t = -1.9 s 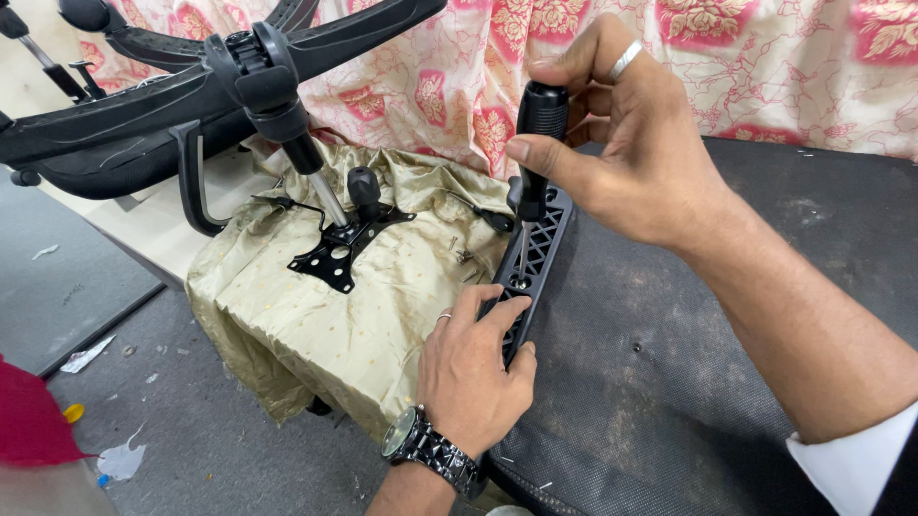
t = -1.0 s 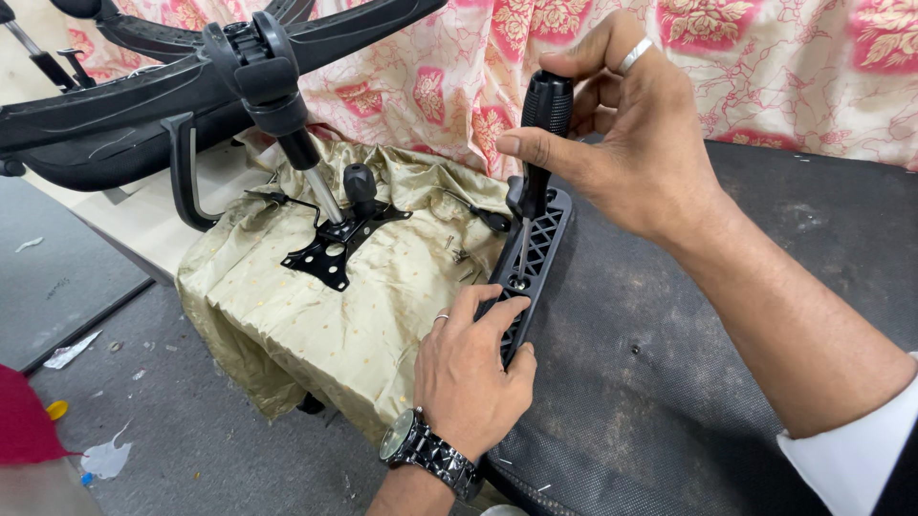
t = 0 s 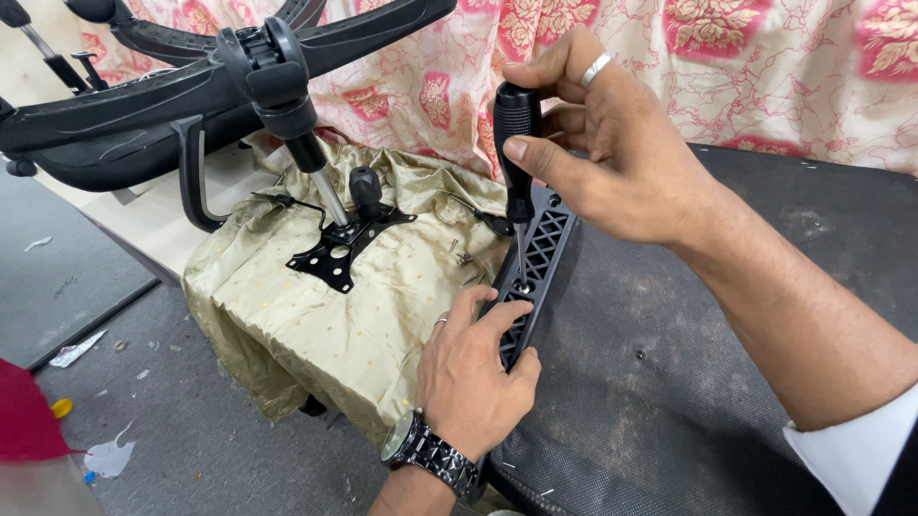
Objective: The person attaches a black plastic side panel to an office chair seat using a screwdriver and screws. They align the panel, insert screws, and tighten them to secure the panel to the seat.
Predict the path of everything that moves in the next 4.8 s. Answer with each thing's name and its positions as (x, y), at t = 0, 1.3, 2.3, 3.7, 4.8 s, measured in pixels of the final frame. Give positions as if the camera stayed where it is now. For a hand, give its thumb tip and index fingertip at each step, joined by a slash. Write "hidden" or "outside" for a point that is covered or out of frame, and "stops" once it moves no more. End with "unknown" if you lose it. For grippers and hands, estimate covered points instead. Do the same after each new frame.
black-handled screwdriver: (518, 178) (516, 182) (527, 188) (555, 184) (555, 184)
right hand: (515, 153)/(520, 86) (475, 157)/(506, 94) (493, 163)/(543, 100) (539, 144)/(571, 101) (531, 152)/(569, 110)

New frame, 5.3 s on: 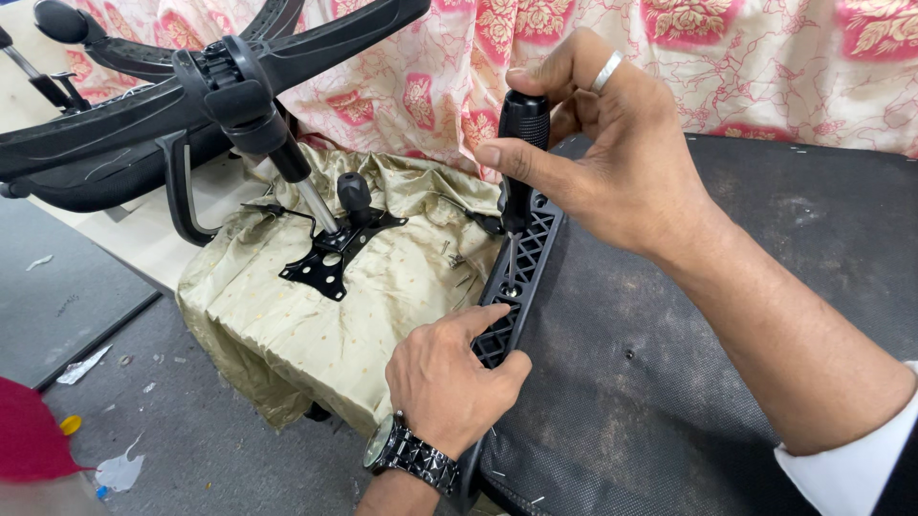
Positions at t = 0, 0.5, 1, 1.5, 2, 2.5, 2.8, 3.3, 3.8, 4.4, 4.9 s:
right hand: (490, 148)/(522, 98) (495, 155)/(535, 98) (507, 143)/(549, 94) (511, 151)/(551, 102) (493, 169)/(517, 112) (500, 156)/(518, 102) (483, 150)/(519, 95) (496, 151)/(542, 92) (496, 151)/(532, 93) (476, 151)/(517, 98) (487, 150)/(517, 92)

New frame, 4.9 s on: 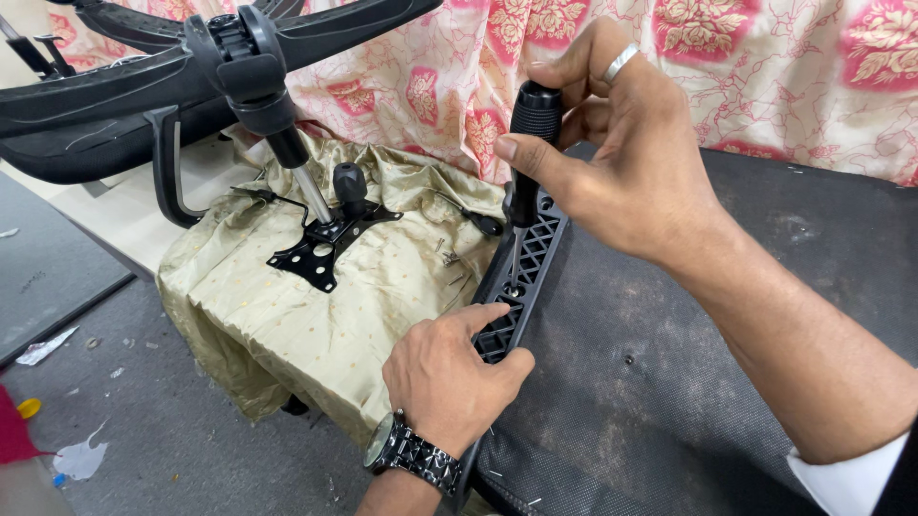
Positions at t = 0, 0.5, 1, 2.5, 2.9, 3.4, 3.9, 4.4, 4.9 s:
right hand: (513, 142)/(549, 86) (506, 149)/(539, 98) (519, 155)/(543, 99) (523, 148)/(566, 90) (517, 142)/(564, 95) (518, 141)/(547, 91) (498, 137)/(538, 96) (506, 139)/(542, 91) (512, 137)/(528, 87)

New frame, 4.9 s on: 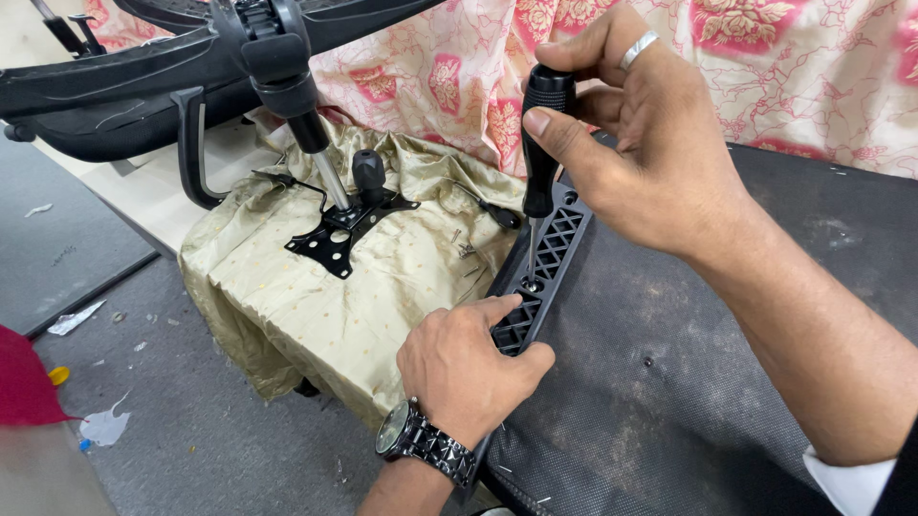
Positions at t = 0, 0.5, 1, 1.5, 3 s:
black-handled screwdriver: (541, 166) (538, 171) (543, 174) (541, 180) (557, 185)
right hand: (538, 125)/(556, 72) (527, 134)/(550, 78) (514, 144)/(556, 86) (517, 148)/(559, 97) (538, 158)/(588, 103)

